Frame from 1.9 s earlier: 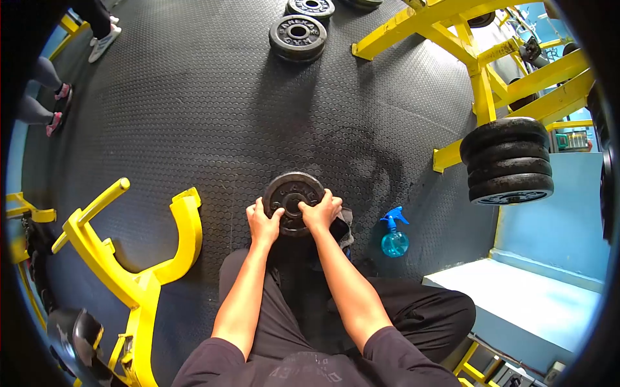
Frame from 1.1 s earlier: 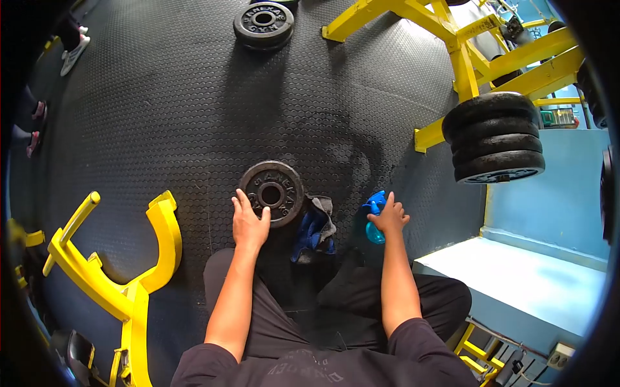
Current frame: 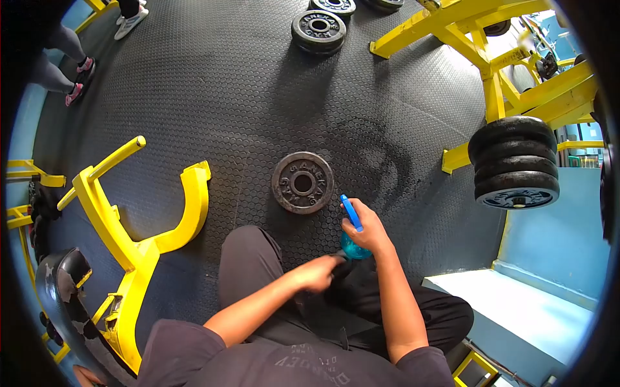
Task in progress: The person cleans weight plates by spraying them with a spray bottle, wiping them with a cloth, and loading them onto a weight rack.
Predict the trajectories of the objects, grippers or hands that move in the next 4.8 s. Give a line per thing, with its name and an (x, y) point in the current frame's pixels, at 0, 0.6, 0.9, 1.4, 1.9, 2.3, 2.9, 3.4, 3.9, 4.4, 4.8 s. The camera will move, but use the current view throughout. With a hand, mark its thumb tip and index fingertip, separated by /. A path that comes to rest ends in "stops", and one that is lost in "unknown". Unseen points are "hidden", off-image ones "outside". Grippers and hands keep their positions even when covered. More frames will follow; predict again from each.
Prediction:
blue spray bottle: (355, 235) (335, 238) (333, 244) (317, 242) (339, 223) (395, 211) (393, 218) (398, 213) (414, 182) stops
gray and blue cloth: (339, 271) (311, 259) (307, 256) (302, 260) (312, 249) (321, 248) (330, 255) (333, 259) (347, 226) (316, 175) (296, 166)
left hand: (329, 276)/(343, 262) (309, 228)/(303, 216) (316, 241)/(310, 233) (305, 256)/(306, 247) (309, 245)/(304, 235) (306, 242)/(303, 228) (312, 230)/(306, 225) (320, 226)/(317, 221) (342, 241)/(347, 233) (270, 170)/(271, 170) (257, 166)/(265, 168)
right hand: (345, 222)/(347, 206) (325, 219)/(329, 216) (324, 228)/(326, 218) (301, 228)/(302, 216) (330, 205)/(335, 192) (395, 202)/(407, 202) (388, 220)/(402, 220) (391, 221)/(412, 223) (323, 235)/(332, 232) (301, 191)/(325, 175) (270, 191)/(279, 166)

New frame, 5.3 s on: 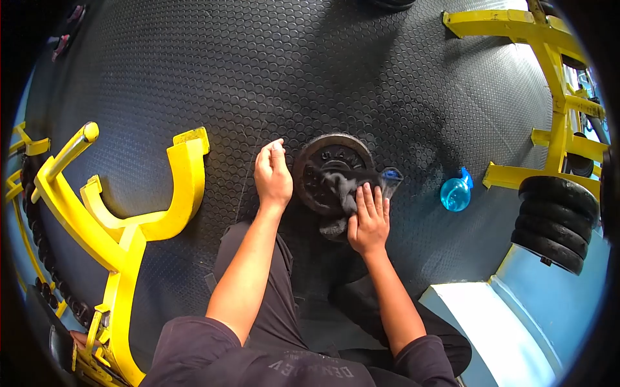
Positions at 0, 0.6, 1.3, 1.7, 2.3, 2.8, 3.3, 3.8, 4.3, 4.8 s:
black weight plate: (333, 171) (333, 171) (333, 171) (333, 171) (333, 171) (333, 171) (333, 171) (332, 171) (339, 172) (339, 213)
gray and blue cloth: (354, 195) (343, 188) (357, 189) (326, 196) (336, 151) (346, 184) (332, 172) (399, 184) (404, 229) (386, 221)
left hand: (274, 144)/(279, 141) (272, 143)/(274, 138) (272, 143)/(274, 138) (249, 143)/(253, 138) (245, 141)/(248, 137) (252, 141)/(255, 136) (250, 138)/(253, 136) (341, 210)/(349, 195) (356, 226)/(375, 176) (338, 198)/(370, 207)
right hand: (356, 216)/(361, 190) (304, 208)/(305, 181) (341, 205)/(353, 183) (290, 209)/(286, 184) (332, 148)/(359, 133) (349, 183)/(379, 184) (290, 190)/(288, 165) (410, 204)/(410, 193) (425, 229)/(417, 217) (387, 260)/(376, 228)

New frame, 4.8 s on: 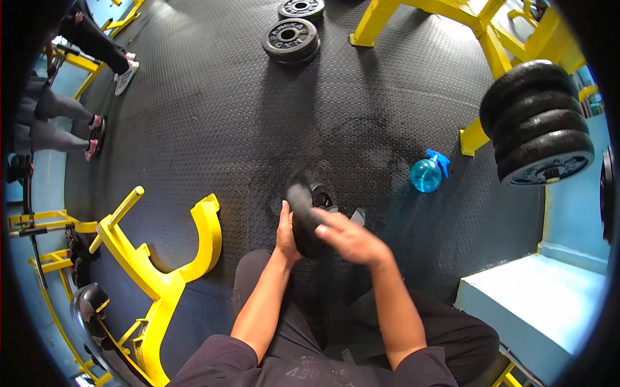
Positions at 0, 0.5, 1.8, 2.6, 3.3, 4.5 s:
black weight plate: (310, 224) (298, 223) (301, 214) (300, 213) (312, 214) (325, 218)
gray and blue cloth: (308, 203) (294, 191) (328, 206) (317, 217) (290, 218) (394, 237)
left hand: (284, 204)/(316, 206) (276, 200)/(293, 193) (267, 193)/(292, 186) (266, 195)/(277, 186) (264, 207)/(286, 201) (323, 240)/(319, 226)
right hand: (319, 232)/(310, 214) (297, 183)/(298, 177) (318, 203)/(332, 188) (307, 233)/(321, 213) (275, 244)/(280, 210) (336, 289)/(344, 263)

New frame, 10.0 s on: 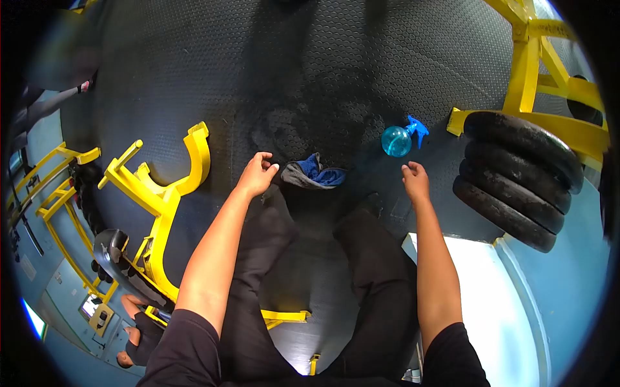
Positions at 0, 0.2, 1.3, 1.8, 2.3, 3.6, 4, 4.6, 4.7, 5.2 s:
black weight plate: outside outside outside outside outside (344, 131) stops
blue spray bottle: (400, 138) (400, 138) (400, 138) (400, 138) (400, 138) (399, 138) (389, 153) (337, 191) (336, 190) (333, 176)
left hand: (276, 168)/(267, 157) (302, 163)/(296, 150) (289, 115)/(288, 107) (277, 98)/(278, 94) (276, 95)/(276, 91) (288, 112)/(287, 106) (289, 113)/(288, 108) stops
right hand: (401, 167)/(407, 164) (394, 145)/(399, 140) (308, 99)/(316, 74) (272, 1)/outside (292, 29)/(289, 2) (399, 120)/(427, 126) (377, 143)/(401, 132) (329, 175)/(337, 174) (328, 175)/(335, 173) (327, 153)/(334, 157)

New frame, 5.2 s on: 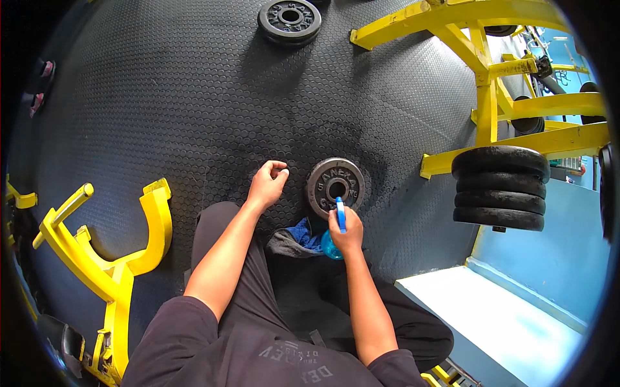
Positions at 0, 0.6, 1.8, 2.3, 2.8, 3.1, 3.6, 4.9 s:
blue spray bottle: (334, 238) (356, 238) (385, 192) stops
gray and blue cloth: (294, 241) (294, 241) (333, 241) (345, 236) (356, 245) (386, 208) (344, 193) (351, 194)
left hand: (286, 172)/(283, 167) (292, 181)/(287, 174) (341, 268)/(339, 261) (339, 259)/(336, 250) (358, 234)/(364, 228) (350, 223)/(366, 213) (311, 194)/(308, 173) (310, 166)/(293, 153)
right hand: (331, 213)/(337, 217) (365, 225)/(373, 218) (333, 246)/(342, 226) (365, 241)/(379, 233) (374, 253)/(385, 244) (372, 253)/(392, 229) (330, 204)/(357, 196) (345, 210)/(356, 189)

